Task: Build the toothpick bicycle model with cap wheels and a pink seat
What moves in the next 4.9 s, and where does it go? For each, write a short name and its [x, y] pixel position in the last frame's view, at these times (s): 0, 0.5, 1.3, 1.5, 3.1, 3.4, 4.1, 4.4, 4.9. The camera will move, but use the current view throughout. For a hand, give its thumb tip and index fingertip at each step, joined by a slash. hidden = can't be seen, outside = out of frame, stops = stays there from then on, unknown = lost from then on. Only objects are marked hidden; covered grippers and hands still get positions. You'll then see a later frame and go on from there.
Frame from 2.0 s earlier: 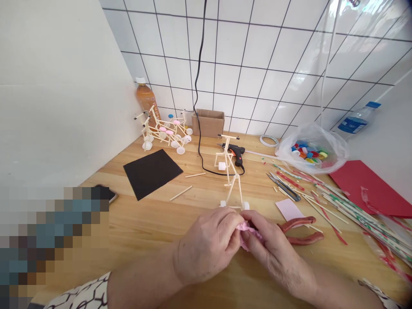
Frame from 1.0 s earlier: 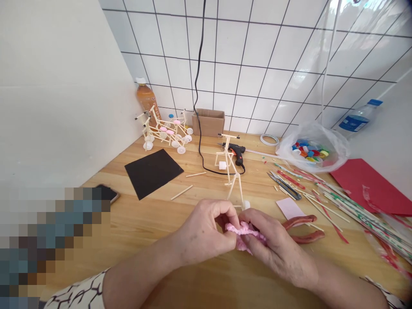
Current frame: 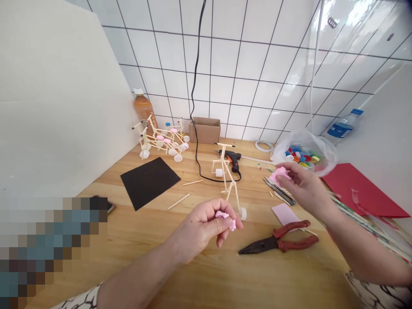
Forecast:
large pink clay lump: [279, 176] [280, 186] [245, 228] [249, 222] hidden [314, 162] stops
small pink clay seat piece: [226, 220] [222, 212] hidden hidden [231, 230] [235, 233] [240, 229] [242, 227] [245, 224]
left hand: [237, 217]/[234, 224] [236, 214]/[240, 220] [238, 237]/[249, 229] [243, 243]/[254, 235] [245, 233]/[248, 236] [246, 232]/[250, 234] [261, 249]/[265, 249] [268, 240]/[276, 245] [249, 230]/[252, 221]
right hand: [275, 175]/[275, 168] [279, 184]/[268, 171] [245, 227]/[237, 234] [244, 224]/[239, 232] [295, 152]/[299, 157] [277, 172]/[275, 168] [241, 251]/[246, 257] [249, 239]/[255, 250] [246, 222]/[241, 232]

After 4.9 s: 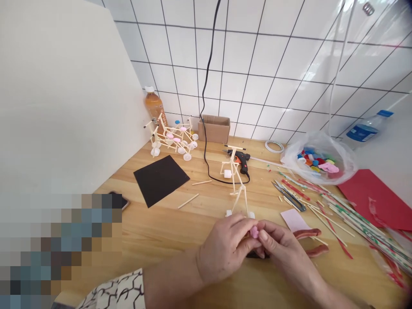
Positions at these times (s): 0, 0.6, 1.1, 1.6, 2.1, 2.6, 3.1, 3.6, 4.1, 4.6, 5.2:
small pink clay seat piece: [254, 232] [257, 239] [258, 243] [259, 247] [259, 241] [259, 234] [257, 237] [258, 238] [259, 247] [259, 248] [258, 242]
left hand: [259, 239]/[262, 229] [267, 257]/[264, 237] [267, 265]/[267, 259] [269, 260]/[262, 241] [261, 251]/[269, 231] [274, 264]/[264, 226] [260, 246]/[267, 230] [269, 255]/[265, 234] [262, 254]/[271, 238] [265, 255]/[267, 240] [269, 258]/[266, 235]
right hand: [256, 230]/[250, 238] [260, 234]/[261, 252] [262, 254]/[265, 266] [263, 238]/[258, 252] [261, 237]/[257, 249] [260, 232]/[255, 241] [260, 233]/[258, 248] [260, 236]/[257, 246] [260, 243]/[259, 251] [262, 240]/[257, 252] [259, 240]/[255, 246]

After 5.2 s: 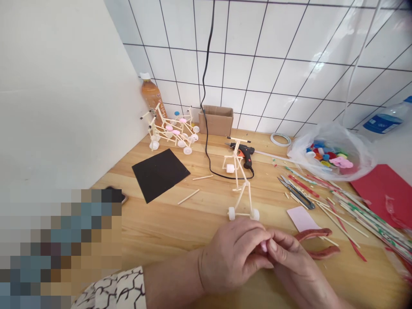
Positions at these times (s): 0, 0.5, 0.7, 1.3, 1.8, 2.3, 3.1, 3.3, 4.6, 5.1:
left hand: [277, 264]/[274, 239] [270, 257]/[280, 239] [277, 262]/[274, 233] [269, 256]/[276, 234] [266, 247]/[274, 234] [278, 267]/[276, 236] [271, 255]/[272, 240] [266, 249]/[277, 239] [271, 257]/[273, 243] [271, 260]/[273, 244]
right hand: [266, 243]/[261, 248] [267, 244]/[262, 252] [266, 239]/[261, 248] [265, 239]/[264, 255] [267, 235]/[262, 249] [266, 240]/[263, 248] [269, 238]/[264, 252] [271, 238]/[265, 253] [265, 243]/[264, 256] [272, 240]/[262, 253]

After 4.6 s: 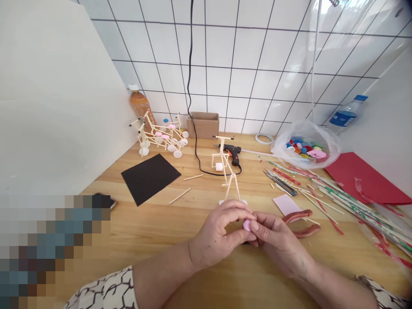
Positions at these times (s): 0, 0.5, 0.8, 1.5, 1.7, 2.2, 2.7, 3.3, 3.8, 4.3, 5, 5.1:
left hand: [255, 234]/[257, 222] [255, 236]/[256, 222] [254, 237]/[257, 227] [251, 230]/[251, 229] [252, 230]/[253, 229] [255, 237]/[255, 225] [254, 237]/[255, 222] [254, 237]/[255, 223] [255, 234]/[254, 223] [255, 237]/[252, 225] [257, 245]/[259, 229] [256, 243]/[258, 228]
right hand: [249, 221]/[250, 235] [255, 217]/[248, 231] [249, 226]/[246, 237] [249, 224]/[245, 233] [250, 225]/[247, 235] [249, 221]/[247, 236] [248, 221]/[250, 237] [256, 219]/[254, 236] [258, 226]/[250, 233] [257, 222]/[254, 238] stops

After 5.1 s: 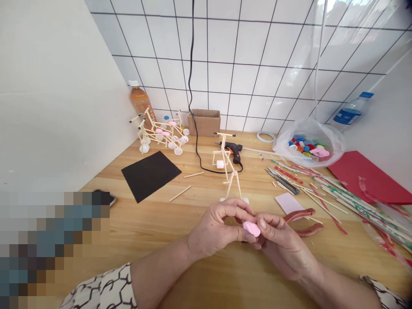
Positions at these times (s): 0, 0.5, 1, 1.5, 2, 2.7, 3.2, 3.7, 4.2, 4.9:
small pink clay seat piece: [252, 228] [249, 222] [249, 229] [249, 227] [252, 231] [248, 236] [250, 225] [252, 223] [249, 221] [248, 221]
left hand: [259, 242]/[260, 227] [255, 231]/[257, 218] [256, 235]/[258, 230] [256, 235]/[255, 226] [255, 232]/[251, 225] [253, 227]/[247, 231] [252, 216]/[252, 223] [255, 220]/[258, 217] [257, 230]/[256, 220] [256, 230]/[257, 221]
right hand: [259, 220]/[258, 238] [251, 219]/[252, 231] [251, 226]/[253, 237] [250, 221]/[253, 236] [253, 224]/[250, 237] [249, 234]/[246, 241] [250, 220]/[249, 233] [253, 217]/[251, 230] [252, 217]/[251, 231] [250, 220]/[249, 233]

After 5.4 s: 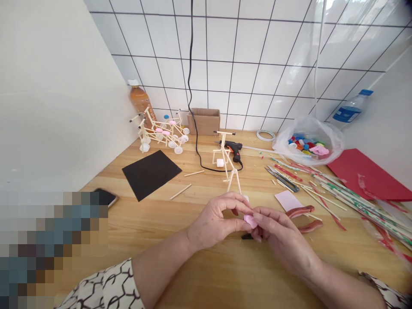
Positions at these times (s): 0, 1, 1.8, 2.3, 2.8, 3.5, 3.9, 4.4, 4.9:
left hand: [256, 229]/[257, 219] [254, 227]/[254, 218] [252, 224]/[257, 213] [255, 237]/[260, 224] [252, 231]/[254, 219] [253, 231]/[255, 219] [254, 236]/[258, 223] [255, 234]/[255, 219] [256, 232]/[255, 219]
right hand: [251, 215]/[251, 229] [247, 217]/[251, 232] [256, 215]/[254, 229] [259, 221]/[257, 234] [258, 221]/[251, 230] [257, 218]/[254, 232] [258, 220]/[255, 233] [255, 224]/[250, 229] [253, 225]/[247, 230]

